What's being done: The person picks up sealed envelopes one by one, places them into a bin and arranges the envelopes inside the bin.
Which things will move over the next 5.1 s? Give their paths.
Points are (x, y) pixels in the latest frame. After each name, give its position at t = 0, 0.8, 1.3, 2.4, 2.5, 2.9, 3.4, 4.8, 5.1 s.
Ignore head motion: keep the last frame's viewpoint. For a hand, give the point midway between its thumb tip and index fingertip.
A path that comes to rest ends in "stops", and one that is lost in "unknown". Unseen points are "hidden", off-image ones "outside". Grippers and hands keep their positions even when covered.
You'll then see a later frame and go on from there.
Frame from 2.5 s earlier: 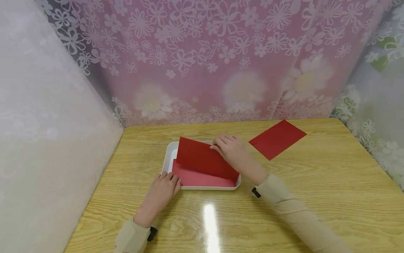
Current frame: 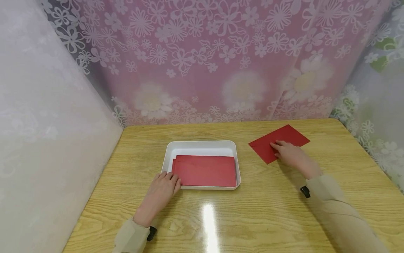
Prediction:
red envelope: (279, 143) (280, 154) (279, 161) (279, 165) (280, 166) (281, 173) (279, 171) (257, 153) (239, 152)
right hand: (276, 149) (274, 161) (271, 168) (281, 159) (282, 160) (284, 166) (281, 162) (265, 138) (246, 137)

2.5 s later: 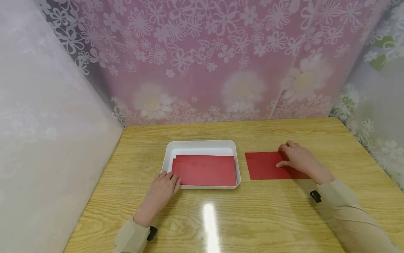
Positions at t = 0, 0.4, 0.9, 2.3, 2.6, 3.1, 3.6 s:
red envelope: (280, 165) (281, 172) (278, 170) (257, 152) (239, 151) (212, 148) (205, 166)
right hand: (282, 160) (284, 165) (281, 161) (264, 137) (246, 136) (222, 135) (212, 152)

